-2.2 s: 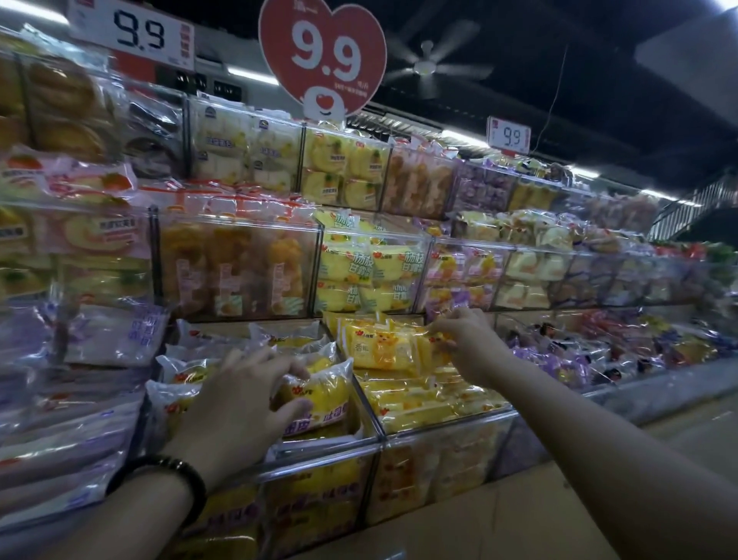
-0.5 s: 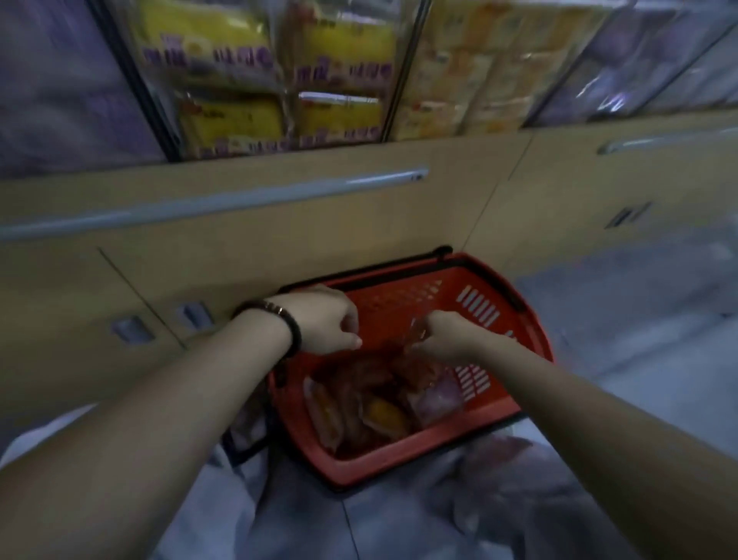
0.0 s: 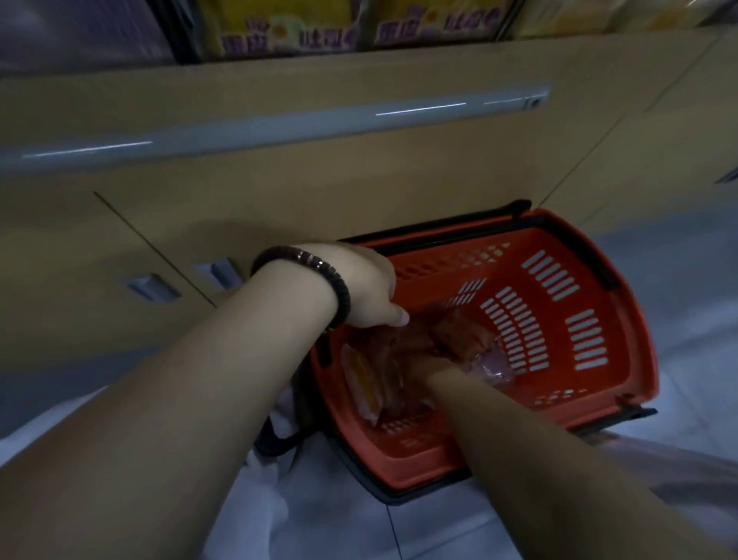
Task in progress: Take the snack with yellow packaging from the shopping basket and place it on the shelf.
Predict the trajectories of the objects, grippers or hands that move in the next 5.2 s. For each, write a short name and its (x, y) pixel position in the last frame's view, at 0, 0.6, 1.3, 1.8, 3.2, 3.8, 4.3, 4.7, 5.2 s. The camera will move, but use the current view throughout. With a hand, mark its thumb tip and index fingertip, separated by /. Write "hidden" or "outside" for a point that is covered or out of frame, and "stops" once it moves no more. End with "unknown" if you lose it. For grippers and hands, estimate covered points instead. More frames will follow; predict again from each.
yellow toast roll packet: hidden (376, 321) hidden hidden (454, 183) outside hidden hidden hidden
yellow toast roll packet: hidden (404, 329) hidden hidden (594, 206) outside hidden hidden hidden
left hand: (414, 312)/(385, 298) (414, 310)/(383, 300) (407, 293)/(377, 279) (486, 298)/(464, 219) (488, 213)/(472, 188) unknown

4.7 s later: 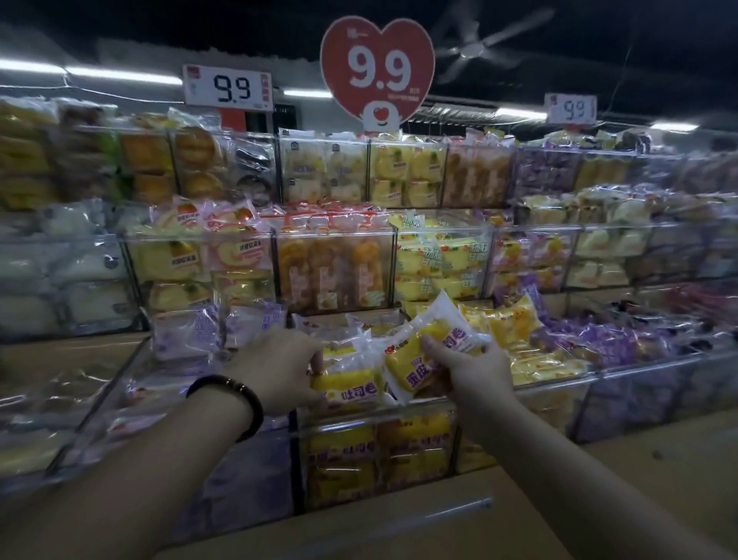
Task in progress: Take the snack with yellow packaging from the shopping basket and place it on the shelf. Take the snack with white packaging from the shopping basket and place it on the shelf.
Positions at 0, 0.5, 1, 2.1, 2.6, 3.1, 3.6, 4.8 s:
yellow toast roll packet: (346, 379) (356, 383) (330, 385) stops
yellow toast roll packet: (424, 349) (413, 360) (405, 376) hidden hidden hidden hidden (410, 369)
left hand: (327, 401)/(319, 372) (392, 361)/(382, 340) (390, 379)/(388, 359) outside outside outside outside outside
right hand: (419, 342)/(444, 339) (403, 353)/(447, 325) (408, 390)/(412, 351) outside unknown

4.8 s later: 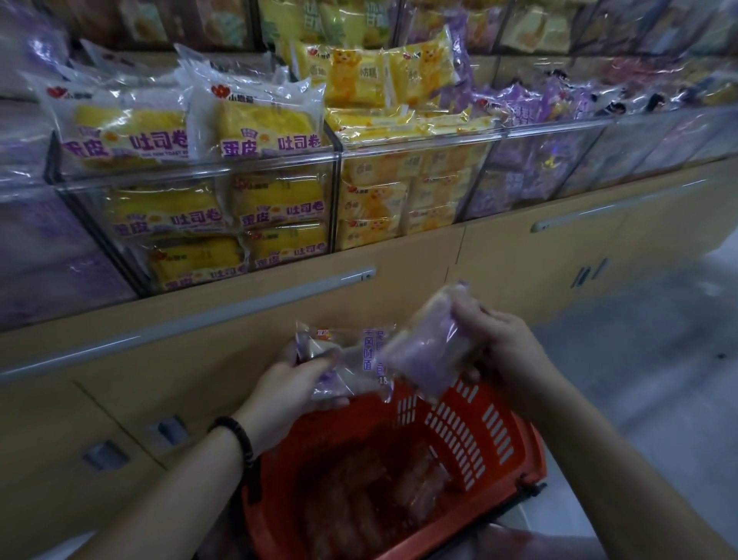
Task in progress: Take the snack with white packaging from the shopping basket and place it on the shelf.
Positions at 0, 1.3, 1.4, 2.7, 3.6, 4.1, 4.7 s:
white and purple snack packet: (344, 363) outside outside outside outside outside outside
white and purple snack packet: (432, 344) (99, 233) outside outside outside outside outside
left hand: (339, 353)/(332, 348) outside outside outside outside outside outside
right hand: (450, 306)/(438, 334) (196, 220)/(207, 206) (93, 152)/(112, 141) outside outside outside outside

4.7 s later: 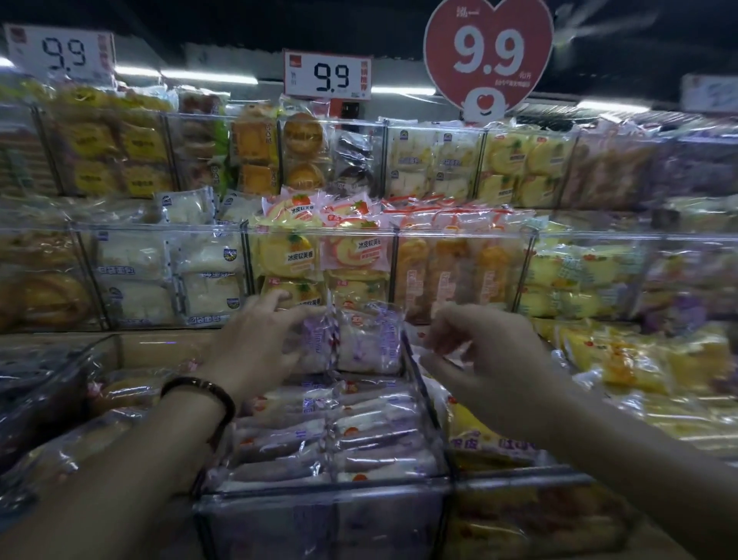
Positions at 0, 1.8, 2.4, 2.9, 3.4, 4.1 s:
left hand: (312, 348)/(326, 307) outside outside outside outside outside

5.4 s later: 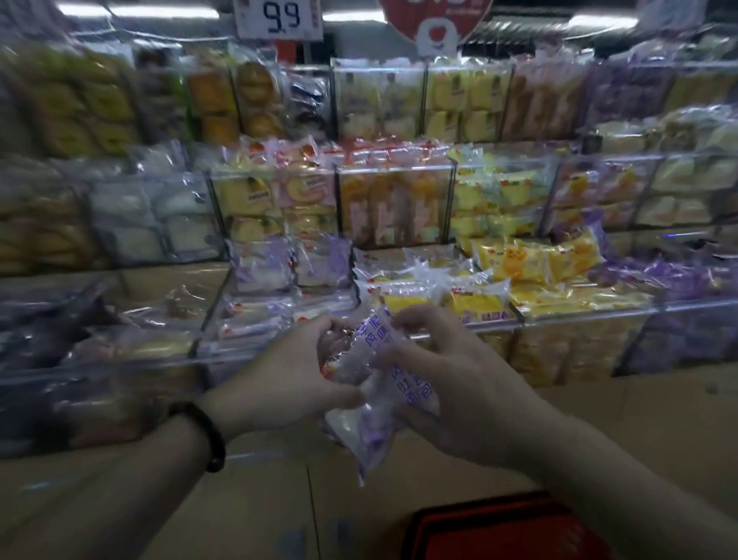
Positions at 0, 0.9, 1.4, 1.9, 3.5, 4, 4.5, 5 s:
white and purple snack packet: (346, 364) (258, 270) (264, 266) (262, 270) stops
white and purple snack packet: (386, 387) (316, 279) (307, 248) (294, 260) (314, 269) stops
left hand: (361, 399)/(367, 336) (262, 258)/(264, 248) (255, 294)/(256, 252) (258, 285)/(260, 266) (462, 496)/(444, 496) outside (488, 558)/(471, 527) (475, 547)/(464, 529)
right hand: (390, 410)/(379, 351) (324, 281)/(322, 263) (313, 241)/(319, 239) (298, 249)/(290, 238) (448, 467)/(449, 478) outside unknown

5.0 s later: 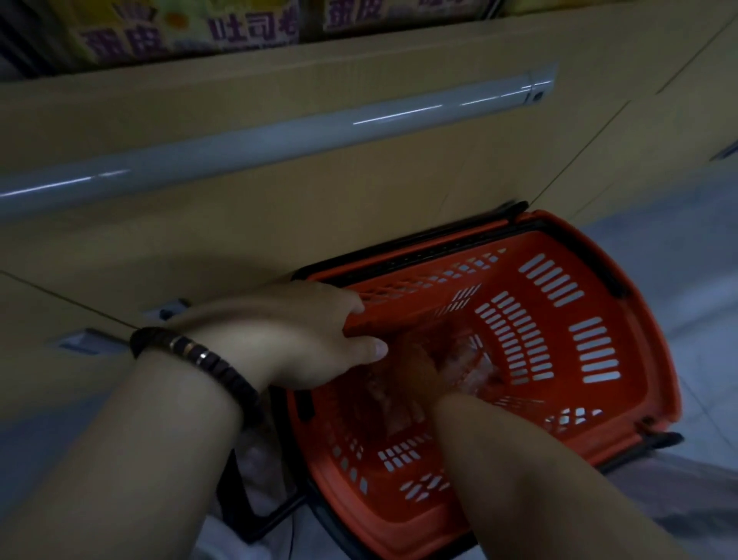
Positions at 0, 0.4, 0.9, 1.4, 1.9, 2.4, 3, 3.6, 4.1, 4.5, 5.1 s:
white and purple snack packet: hidden (399, 365) (483, 290) (467, 262) (477, 271) (555, 251) (441, 224) hidden hidden hidden hidden
white and purple snack packet: hidden (433, 397) (588, 234) outside (697, 237) (703, 237) (698, 259) hidden hidden hidden hidden
left hand: (391, 339)/(372, 300) (389, 356)/(361, 318) (567, 373)/(507, 288) (479, 301)/(459, 257) (486, 279)/(501, 227) (517, 257)/(519, 106) (451, 234)/(427, 191) unknown
right hand: (374, 363)/(381, 352) (410, 382)/(404, 334) (539, 317)/(583, 224) outside/(727, 257) outside/(625, 221) (639, 270)/(597, 244) outside/(686, 238) unknown

